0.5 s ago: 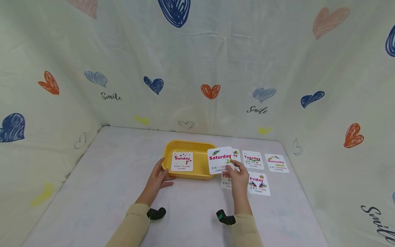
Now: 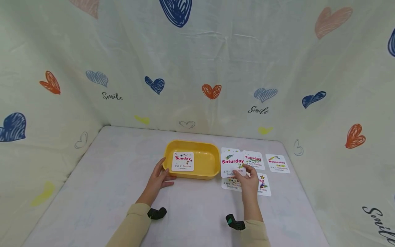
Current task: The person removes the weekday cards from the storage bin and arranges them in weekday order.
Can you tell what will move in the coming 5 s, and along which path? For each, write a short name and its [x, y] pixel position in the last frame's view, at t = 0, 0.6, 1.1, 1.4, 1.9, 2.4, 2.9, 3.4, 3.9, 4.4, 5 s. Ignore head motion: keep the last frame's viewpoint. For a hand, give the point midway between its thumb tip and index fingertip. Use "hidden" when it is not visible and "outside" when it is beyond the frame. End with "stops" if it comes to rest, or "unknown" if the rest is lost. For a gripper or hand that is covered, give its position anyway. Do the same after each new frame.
Saturday flashcard: [233, 164] [247, 169] [259, 174] [267, 178] [277, 182] [283, 185] stops
right hand: [238, 168] [251, 175] [266, 181] [273, 185] [285, 189] [290, 192] [292, 192] stops

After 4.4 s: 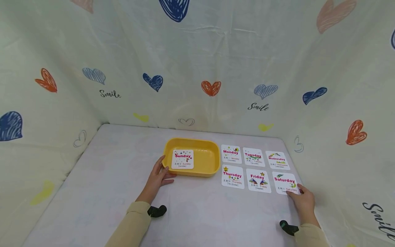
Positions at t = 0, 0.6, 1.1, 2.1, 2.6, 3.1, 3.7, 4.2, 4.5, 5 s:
right hand: [295, 191] [294, 189] [277, 179] [233, 163] [209, 159] [195, 157] [189, 158] stops

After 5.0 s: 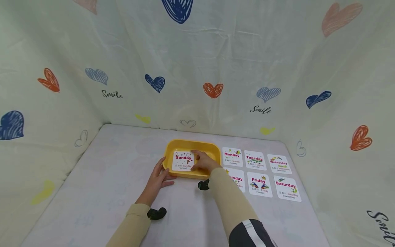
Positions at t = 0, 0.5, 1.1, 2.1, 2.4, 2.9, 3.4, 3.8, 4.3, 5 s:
Sunday flashcard: [183, 161] [184, 161] [185, 161] [186, 161] [187, 160] [193, 154] [205, 163] [218, 173] [226, 185] [232, 200]
right hand: [188, 161] [189, 161] [190, 161] [192, 159] [192, 155] [200, 149] [214, 159] [228, 170] [236, 182] [243, 199]

